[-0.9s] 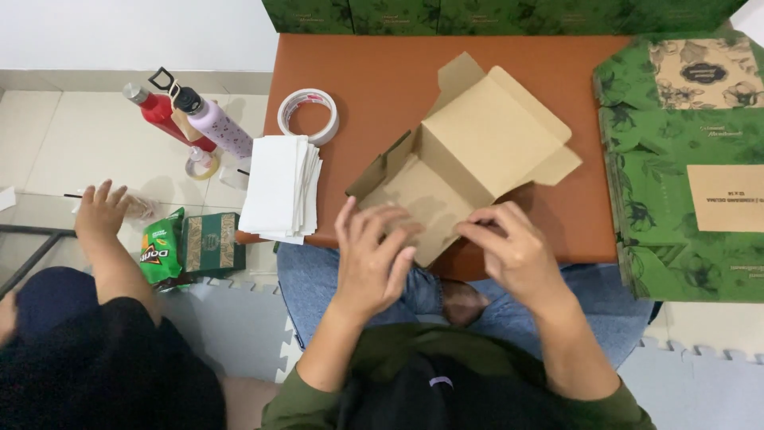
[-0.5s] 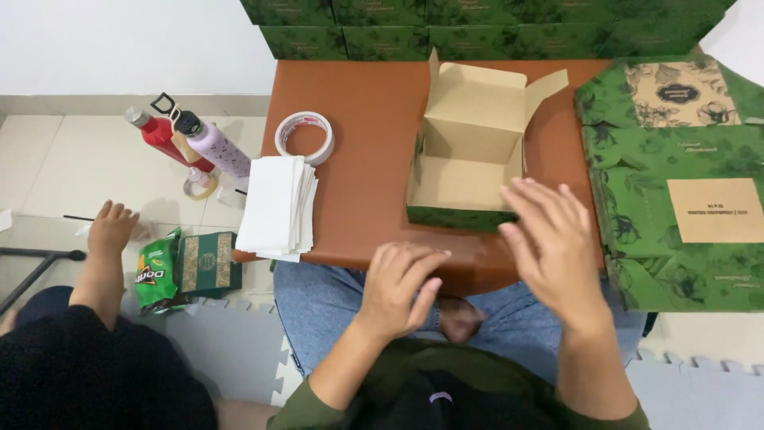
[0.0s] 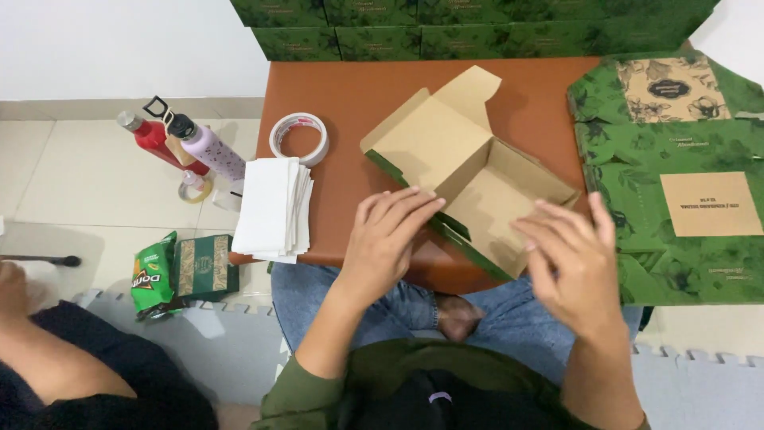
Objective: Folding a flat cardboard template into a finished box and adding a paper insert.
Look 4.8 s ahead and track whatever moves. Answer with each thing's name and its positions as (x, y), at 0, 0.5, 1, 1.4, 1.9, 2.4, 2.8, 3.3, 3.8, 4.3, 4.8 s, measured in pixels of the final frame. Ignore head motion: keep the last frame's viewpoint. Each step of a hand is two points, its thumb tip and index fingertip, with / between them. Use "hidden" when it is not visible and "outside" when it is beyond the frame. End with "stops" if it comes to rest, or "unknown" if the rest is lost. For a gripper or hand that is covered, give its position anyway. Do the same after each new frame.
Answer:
green and tan floral cardboard box: (477, 185) (470, 181) (470, 182) (471, 174) (453, 171) (447, 172) (447, 172) (447, 172) (447, 172) (447, 172) (456, 172)
white paper insert: (263, 205) (263, 205) (263, 205) (263, 205) (263, 205) (255, 202) (250, 203) (275, 234) (442, 180) (453, 184) (454, 211)
left hand: (423, 230)/(439, 198) (393, 209)/(399, 206) (442, 220)/(444, 223) (419, 210)/(435, 203) (417, 237)/(413, 231) (228, 245)/(247, 219) (237, 242)/(257, 224) (287, 231)/(287, 228) (416, 168)/(427, 166) (410, 180)/(417, 185) (417, 147)/(416, 139)
right hand: (531, 239)/(515, 226) (492, 242)/(495, 246) (483, 235)/(484, 238) (450, 261)/(441, 235) (479, 239)/(467, 222) (281, 243)/(264, 230) (275, 237)/(270, 234) (346, 224)/(338, 221) (476, 171)/(473, 173) (479, 170)/(479, 176) (520, 81)/(542, 42)

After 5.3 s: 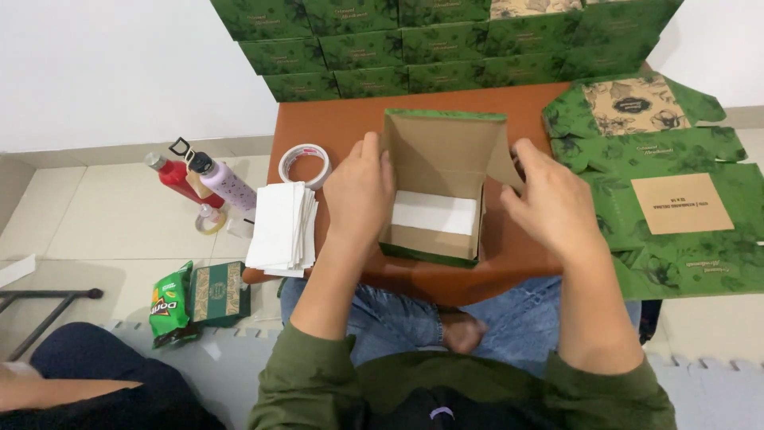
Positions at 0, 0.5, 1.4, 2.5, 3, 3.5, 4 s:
green and tan floral cardboard box: (439, 193) (440, 212) (443, 210) (441, 210) (456, 202) (585, 5) outside
left hand: (384, 154)/(376, 147) (374, 196)/(377, 164) (381, 234)/(397, 194) (395, 250)/(392, 245) (408, 245)/(407, 226) (518, 64)/(523, 34) (498, 23)/(499, 0)
right hand: (507, 194)/(514, 160) (503, 195)/(493, 163) (502, 238)/(490, 200) (493, 255)/(485, 254) (502, 258)/(507, 240) (632, 71)/(647, 38) (592, 11)/outside

